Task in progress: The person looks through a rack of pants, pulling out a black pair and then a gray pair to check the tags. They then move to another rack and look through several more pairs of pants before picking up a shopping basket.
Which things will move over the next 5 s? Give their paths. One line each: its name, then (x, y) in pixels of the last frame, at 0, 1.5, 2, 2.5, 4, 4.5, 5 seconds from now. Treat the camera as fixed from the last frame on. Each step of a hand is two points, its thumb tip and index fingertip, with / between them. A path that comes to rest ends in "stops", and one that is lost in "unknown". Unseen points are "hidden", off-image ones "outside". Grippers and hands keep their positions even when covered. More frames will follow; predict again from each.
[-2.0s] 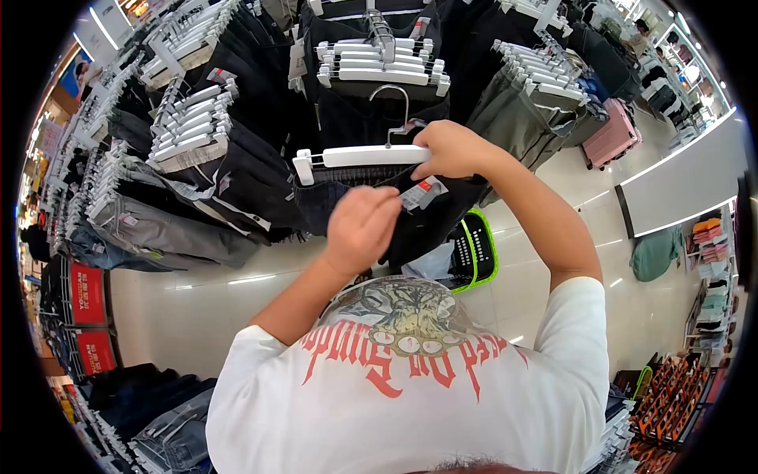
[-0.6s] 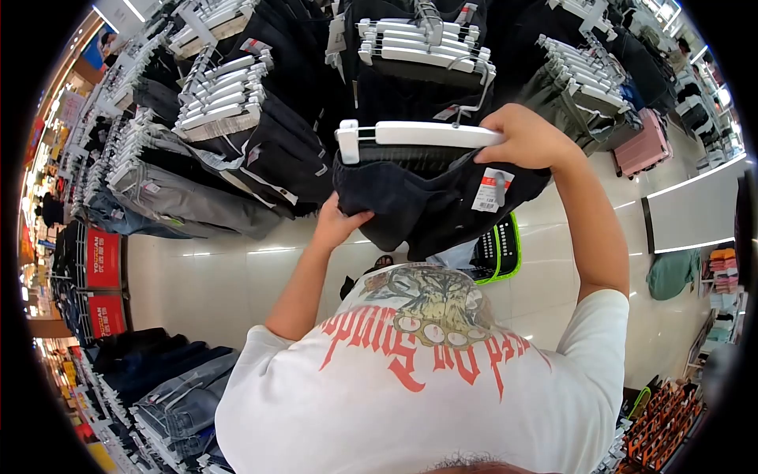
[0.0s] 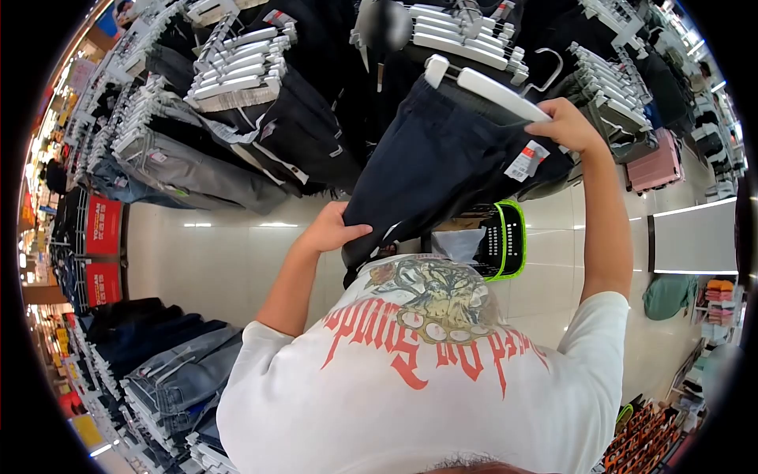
black pants on a white clip hanger: (444, 160) (459, 152) (436, 145) (429, 151) (452, 134) (443, 138) (441, 145)
left hand: (368, 233)/(372, 215) (301, 293)/(296, 286) (289, 288)/(284, 285) (387, 95)/(386, 89) (454, 128)/(462, 108) (454, 121)/(440, 118) (444, 120)/(430, 116)
right hand: (530, 130)/(531, 125) (563, 109)/(567, 109) (528, 105)/(537, 101) (484, 112)/(491, 105) (492, 133)/(498, 128) (504, 127)/(527, 116) (503, 155)/(506, 149)

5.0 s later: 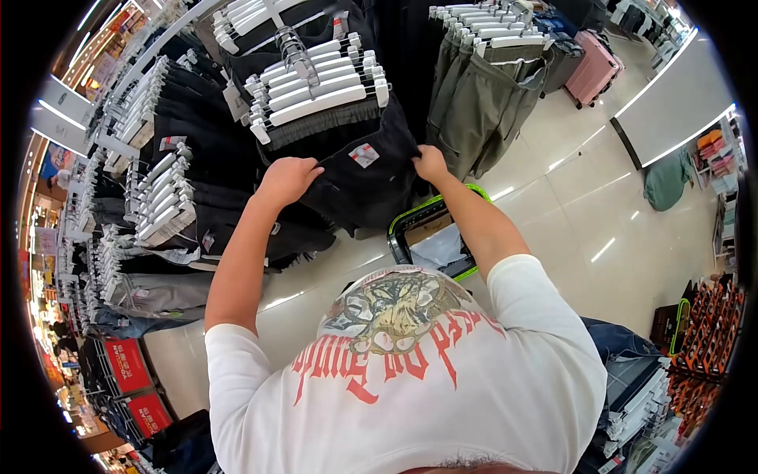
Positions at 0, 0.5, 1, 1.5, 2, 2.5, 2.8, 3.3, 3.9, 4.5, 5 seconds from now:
black pants on a white clip hanger: (358, 178) (366, 173) (360, 171) (360, 163) (361, 160) (360, 164) (350, 168) stops
left hand: (320, 170)/(309, 173) (294, 186)/(289, 180) (303, 186)/(298, 178) (279, 153)/(282, 153) (284, 154)/(285, 149) (288, 156)/(290, 143) (308, 220)/(298, 203) (313, 338)/(312, 337) (385, 269)/(379, 262) (400, 379)/(395, 384) (340, 377)/(341, 379)
right hand: (413, 158)/(413, 151) (428, 154)/(428, 150) (364, 146)/(369, 138) (389, 117)/(404, 110) (401, 102)/(409, 97) (405, 113)/(403, 106) (438, 180)/(445, 159) (473, 349)/(478, 353) (489, 261)/(490, 265) (510, 252)/(513, 254) (447, 289)/(449, 291)

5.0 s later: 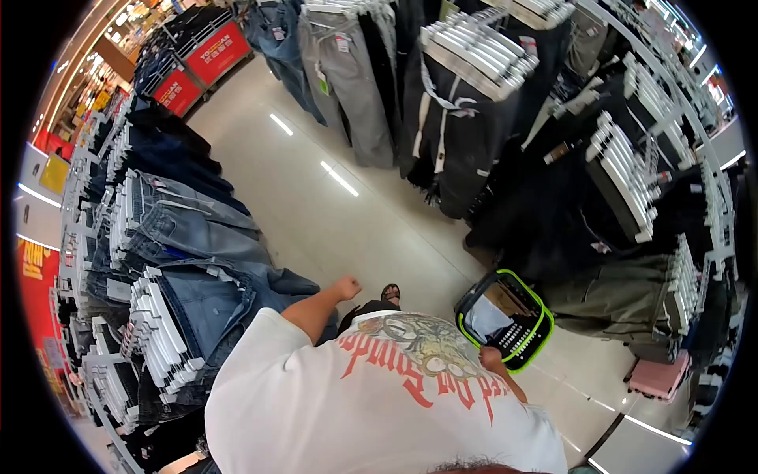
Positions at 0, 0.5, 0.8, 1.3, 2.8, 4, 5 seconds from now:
left hand: (361, 289)/(356, 288) (318, 301)/(317, 306) (316, 287)/(316, 291) (278, 155)/(278, 159) (311, 66)/(316, 71) (303, 68)/(310, 62) (318, 40)/(320, 45)
right hand: (482, 346)/(479, 349) (443, 252)/(446, 256) (409, 210)/(413, 215) (390, 163)/(394, 165) (316, 90)/(324, 92) (305, 74)/(305, 78) (303, 77)/(304, 83)

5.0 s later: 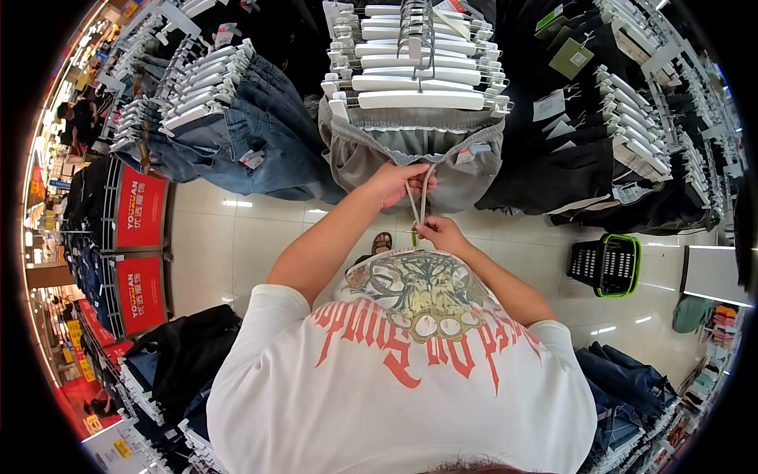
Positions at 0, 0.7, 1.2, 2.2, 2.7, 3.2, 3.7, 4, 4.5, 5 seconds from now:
gray drawstring pants on a white clip hanger: (415, 162) (416, 162) (415, 173) (436, 176) (416, 204) (411, 204) (413, 201) (410, 201) (423, 181) (409, 174)
left hand: (423, 163)/(430, 171) (423, 161)/(430, 168) (341, 165)/(324, 152) (367, 224)/(362, 213) (360, 212)/(354, 217) (360, 183)/(353, 189) (352, 186)/(351, 189) (352, 186)/(351, 189) (361, 190)/(366, 196) (347, 166)/(351, 167)
right hand: (416, 227)/(418, 232) (419, 229)/(421, 234) (441, 225)/(448, 202) (350, 205)/(376, 172) (379, 186)/(377, 176) (366, 187)/(361, 192) (371, 190)/(371, 202) (367, 190)/(367, 202) (351, 199)/(356, 195) (377, 195)/(396, 169)

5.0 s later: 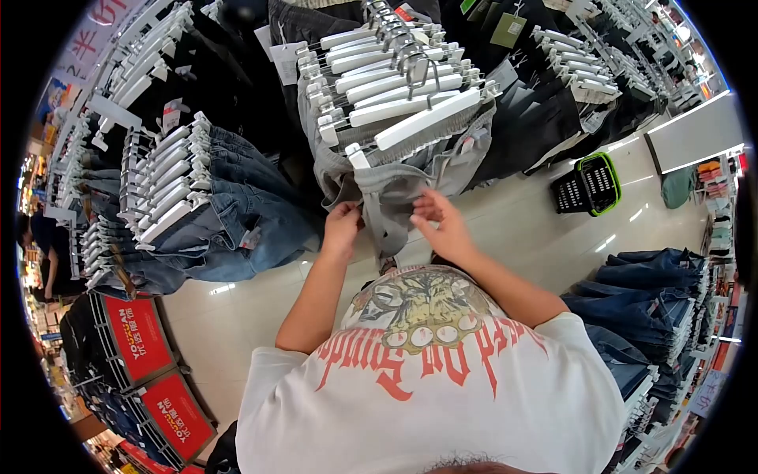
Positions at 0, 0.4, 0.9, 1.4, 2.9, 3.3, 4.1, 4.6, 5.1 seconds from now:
gray drawstring pants on a white clip hanger: (405, 190) (415, 188) (466, 168) (446, 177) (521, 260) (579, 276) (565, 254) (563, 238) (565, 236)
left hand: (358, 206)/(361, 205) (356, 208)/(351, 203) (414, 172)/(414, 150) (370, 157)/(359, 145) (528, 268)/(538, 258) (588, 261)/(593, 255) (497, 258)/(493, 248) (451, 265)/(451, 251) (421, 269)/(420, 255)
right hand: (415, 220)/(420, 190) (458, 175)/(460, 167) (509, 125)/(525, 95) (494, 103)/(495, 91) (565, 242)/(564, 235) (599, 272)/(602, 250) (627, 256)/(631, 241) (634, 242)/(637, 232) (642, 236)/(645, 231)

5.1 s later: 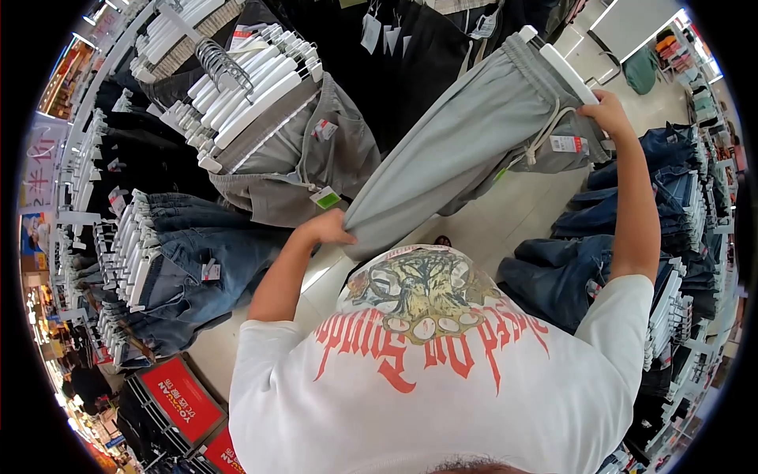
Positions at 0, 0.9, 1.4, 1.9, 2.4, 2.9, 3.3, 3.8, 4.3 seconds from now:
gray drawstring pants on a white clip hanger: (480, 148) (473, 158) (473, 159) (482, 148) (484, 158) (455, 204) (441, 221) (434, 223) (412, 220)
left hand: (351, 241)/(350, 229) (306, 266)/(301, 263) (286, 284)/(283, 287) (320, 260)/(321, 263) (402, 209)/(394, 183) (435, 185)/(448, 140) (421, 213)/(421, 173) (423, 214)/(409, 196) (414, 208)/(405, 194)
right hand: (582, 110)/(584, 105) (606, 112)/(608, 107) (615, 116)/(620, 116) (607, 105)/(611, 101) (548, 135)/(551, 123) (488, 180)/(488, 167) (468, 201)/(456, 180) (460, 195)/(447, 174) (437, 211)/(440, 200)

